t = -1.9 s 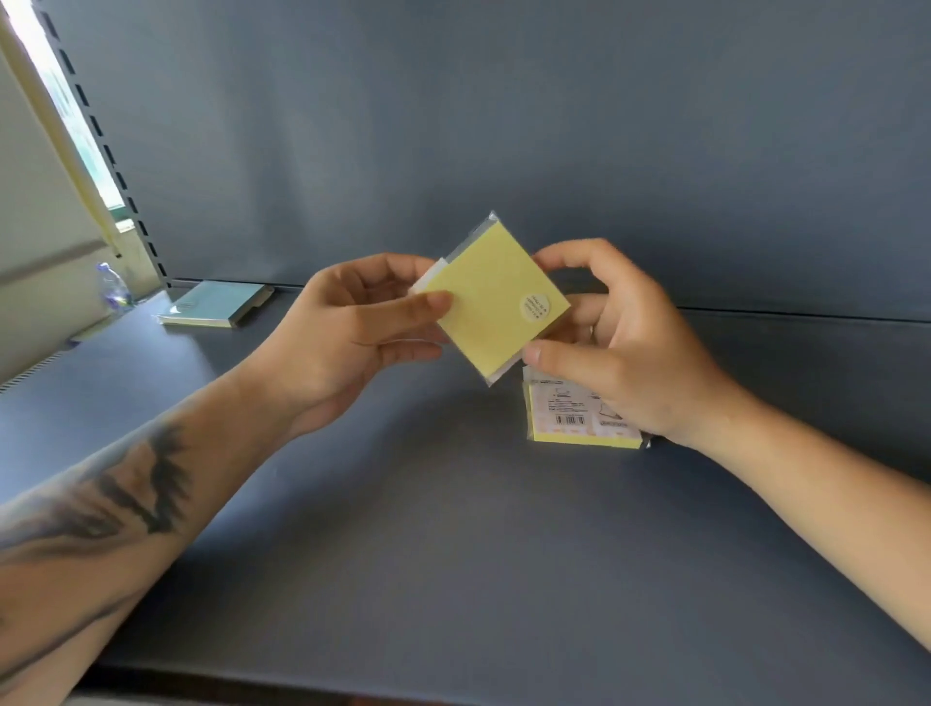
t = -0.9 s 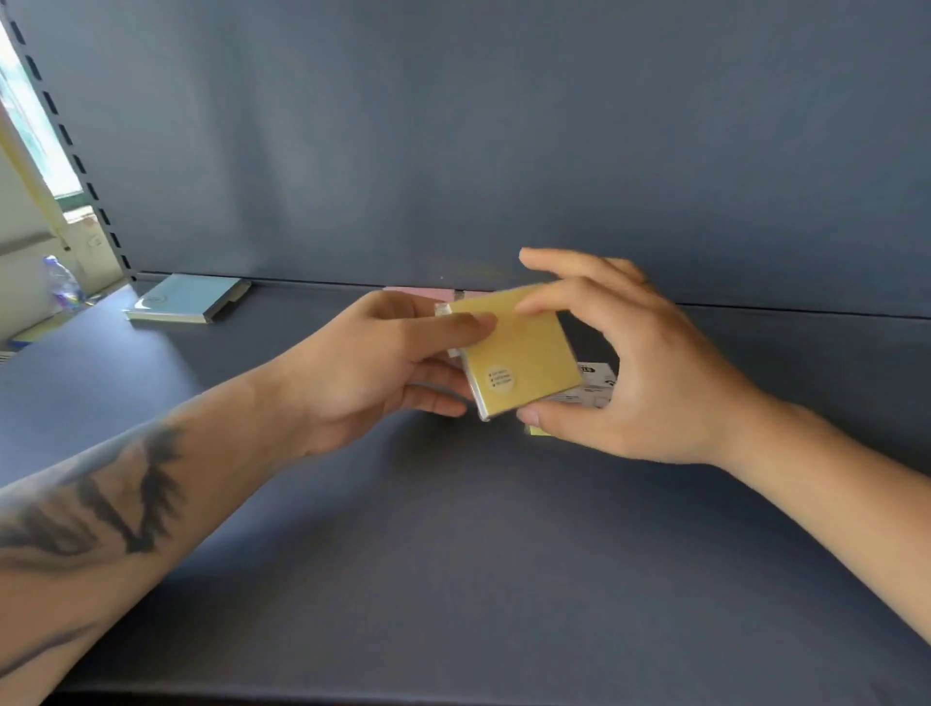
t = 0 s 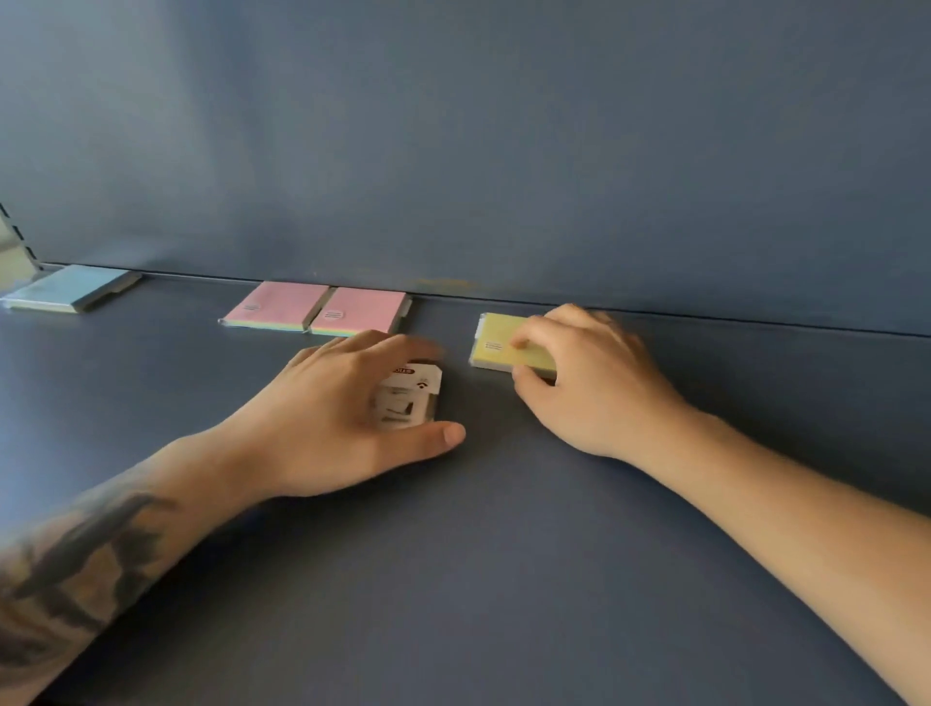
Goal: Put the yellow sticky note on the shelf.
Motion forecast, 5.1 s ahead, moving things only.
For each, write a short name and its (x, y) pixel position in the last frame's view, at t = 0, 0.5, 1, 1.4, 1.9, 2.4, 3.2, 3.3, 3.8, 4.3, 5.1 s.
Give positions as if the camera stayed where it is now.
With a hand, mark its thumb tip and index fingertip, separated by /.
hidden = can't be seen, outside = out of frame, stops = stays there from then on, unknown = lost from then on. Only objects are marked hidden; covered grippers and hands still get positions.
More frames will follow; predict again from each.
yellow sticky note pack: (511, 344) (501, 324) stops
yellow sticky note pack with divided strips: (402, 396) (388, 404) (430, 403) (446, 362) (440, 349) (456, 326) (492, 356) (520, 339) (604, 338) (596, 332) (580, 330)
left hand: (463, 433)/(449, 357) (387, 458)/(411, 350) (435, 448)/(436, 354) (446, 409)/(448, 375) (392, 329)/(396, 303) (424, 366)/(427, 353) (447, 345)/(458, 373) (474, 343)/(474, 378) (496, 431)/(490, 374) stops
right hand: (517, 361)/(513, 338) (518, 356)/(503, 316) (475, 416)/(480, 369) (471, 386)/(479, 375) (478, 378)/(499, 347) (469, 386)/(466, 340) (480, 434)/(473, 321) (513, 403)/(502, 311) (601, 366)/(583, 323) (592, 355)/(568, 326) (553, 361)/(558, 326)

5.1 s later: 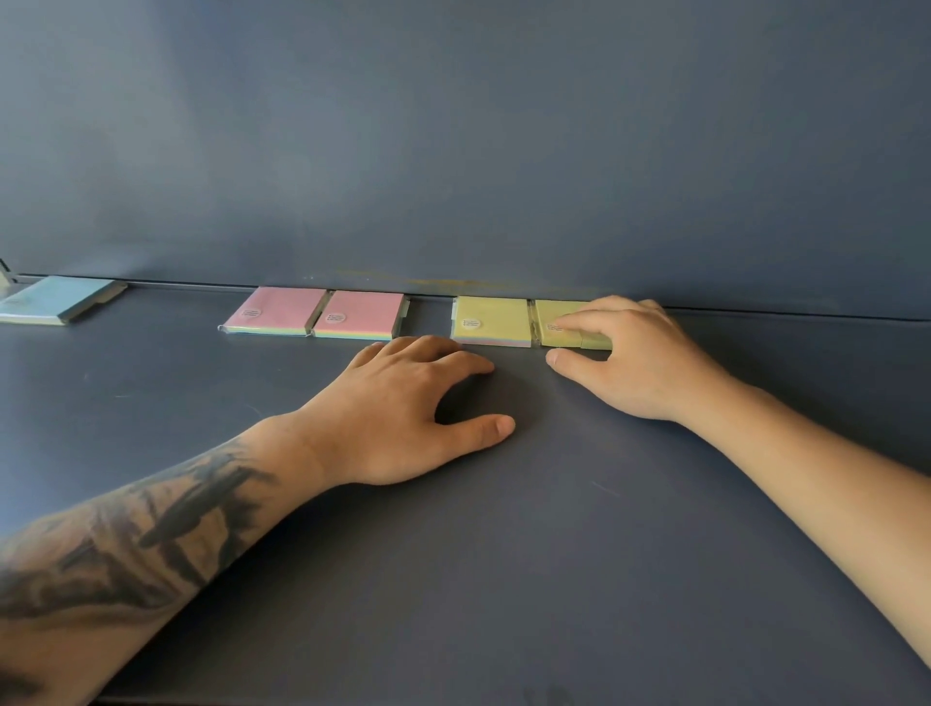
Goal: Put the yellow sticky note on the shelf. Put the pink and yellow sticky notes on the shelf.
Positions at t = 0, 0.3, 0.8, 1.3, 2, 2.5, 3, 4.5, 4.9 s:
left hand: (514, 419)/(497, 364) (509, 417)/(494, 364) (690, 579)/(611, 458) unknown
right hand: (552, 353)/(553, 320) (549, 356)/(553, 324) (765, 527)/(738, 429) unknown

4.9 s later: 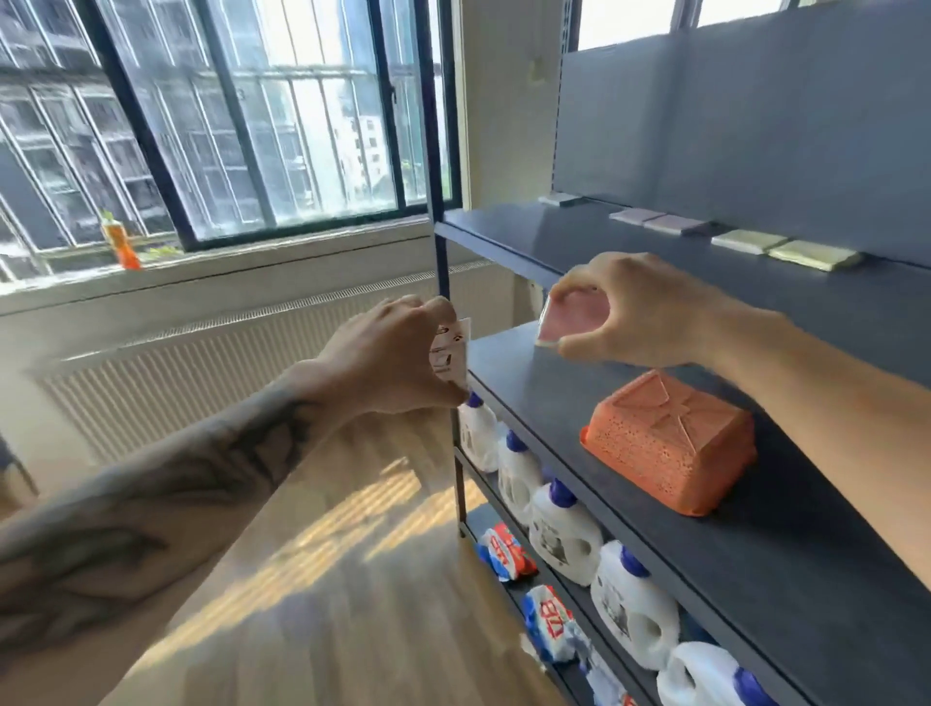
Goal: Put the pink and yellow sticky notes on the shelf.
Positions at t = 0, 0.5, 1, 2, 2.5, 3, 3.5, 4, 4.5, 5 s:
yellow sticky note pack: (449, 352) (550, 225) (618, 217) (628, 188) (605, 192) (612, 186) (686, 180) (713, 203) (716, 210) (704, 201)
pink sticky note pack: (575, 316) (627, 246) (701, 253) stops
left hand: (468, 399)/(451, 325) (567, 262)/(555, 224) (638, 248)/(659, 236) (625, 220)/(636, 219) (629, 190)/(645, 199) (640, 196)/(651, 209) (651, 216)/(660, 231) (641, 230)/(667, 234) stops
right hand: (558, 344)/(550, 299) (613, 262)/(612, 242) (679, 266)/(688, 247) (668, 209)/(664, 199) (639, 214)/(649, 198) (616, 235)/(637, 199) (699, 224)/(724, 194) (722, 241)/(748, 220) (734, 241)/(747, 228) (733, 226)/(749, 207)

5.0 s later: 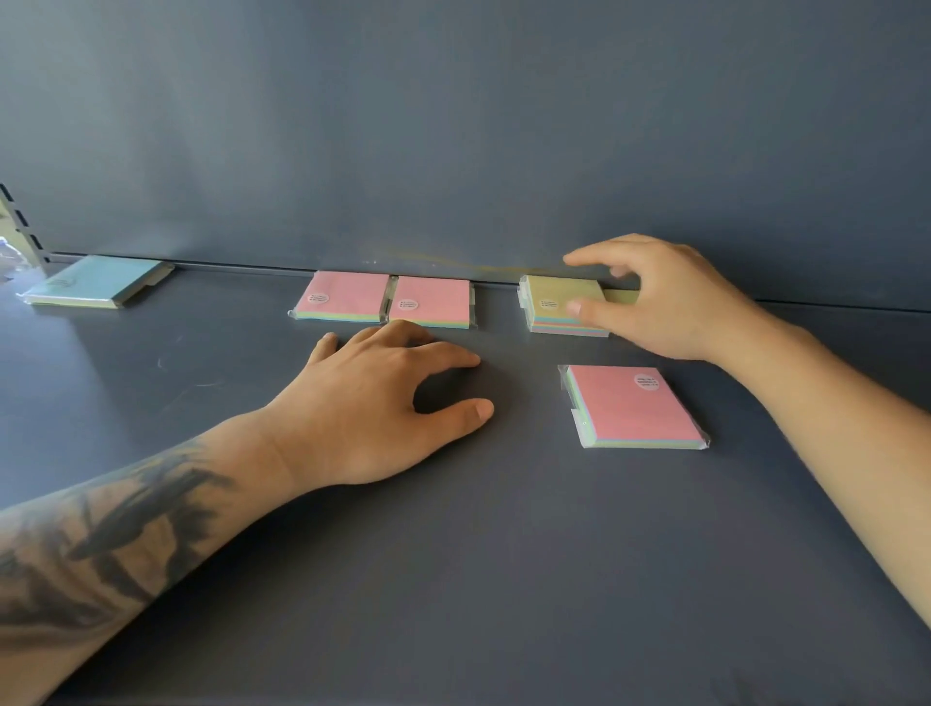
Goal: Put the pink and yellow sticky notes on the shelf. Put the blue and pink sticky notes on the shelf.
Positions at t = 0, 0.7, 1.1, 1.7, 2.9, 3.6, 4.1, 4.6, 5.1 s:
pink sticky note pack: (634, 406) (564, 393) (508, 338) (504, 311) (434, 293) stops
left hand: (491, 399)/(484, 355) (511, 431)/(494, 384) (475, 361)/(489, 372) (481, 354)/(484, 334) (349, 419)/(336, 341) (353, 417)/(336, 346) (448, 492)/(410, 375) outside unknown
right hand: (573, 308)/(565, 267) (526, 436)/(508, 333) (493, 365)/(501, 265) (537, 321)/(572, 299) (413, 320)/(427, 280) (416, 318)/(422, 295) (494, 402)/(485, 338) outside unknown

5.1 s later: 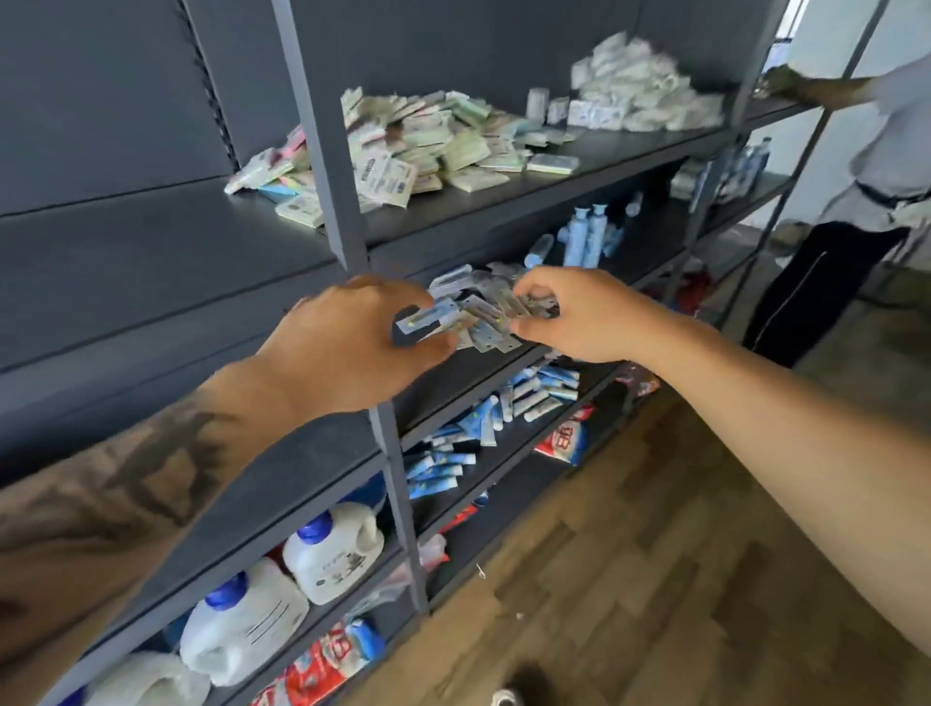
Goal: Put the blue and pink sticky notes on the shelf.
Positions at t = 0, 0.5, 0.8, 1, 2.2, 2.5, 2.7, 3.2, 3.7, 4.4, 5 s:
blue sticky note pack: (553, 163) (553, 163) (552, 162) (549, 164) (327, 374) outside hidden hidden outside outside outside
pink sticky note pack: (476, 179) (476, 179) (476, 179) (490, 192) (160, 541) outside hidden hidden outside outside outside
left hand: (460, 332)/(439, 299) (543, 191)/(514, 169) (537, 188)/(489, 179) (544, 195)/(497, 184) (281, 515)/(172, 464) outside unknown
right hand: (509, 324)/(516, 291) (559, 188)/(558, 180) (543, 174)/(550, 157) (547, 173)/(549, 165) (355, 407)/(303, 364) outside unknown

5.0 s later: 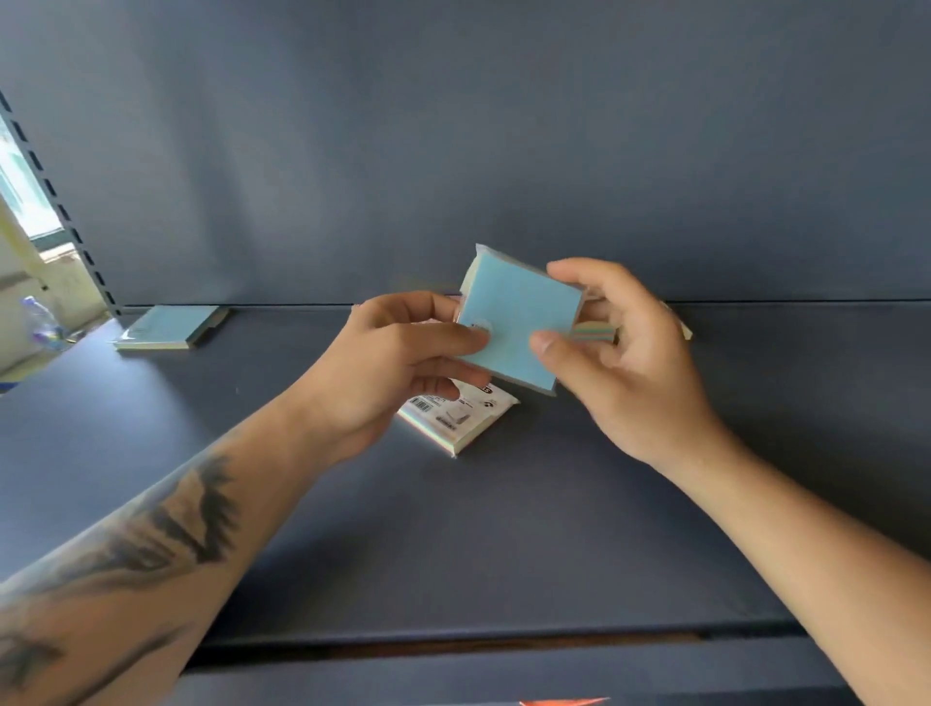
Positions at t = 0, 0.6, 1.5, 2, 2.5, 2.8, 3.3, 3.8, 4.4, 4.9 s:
blue sticky note pack: (516, 319) (372, 351) (231, 335) (235, 328) (231, 325) (230, 325) (237, 326) stops
pink sticky note pack: (455, 413) (455, 413) (455, 413) (455, 413) (455, 413) (455, 413) (455, 413) (470, 405) (538, 404) (570, 348)
left hand: (480, 342)/(481, 337) (248, 403)/(249, 387) (106, 449)/(130, 394) (111, 448)/(133, 393) (110, 447)/(133, 394) (109, 448)/(132, 395) (226, 451)/(229, 406) (499, 437)/(441, 373) (504, 408)/(515, 380) (534, 354)/(527, 356)
right hand: (535, 339)/(549, 278) (360, 395)/(362, 322) (215, 354)/(227, 315) (223, 343)/(231, 311) (217, 339)/(225, 307) (213, 339)/(223, 310) (268, 345)/(259, 340) (528, 378)/(508, 371) (558, 443)/(559, 394) (625, 307)/(572, 327)

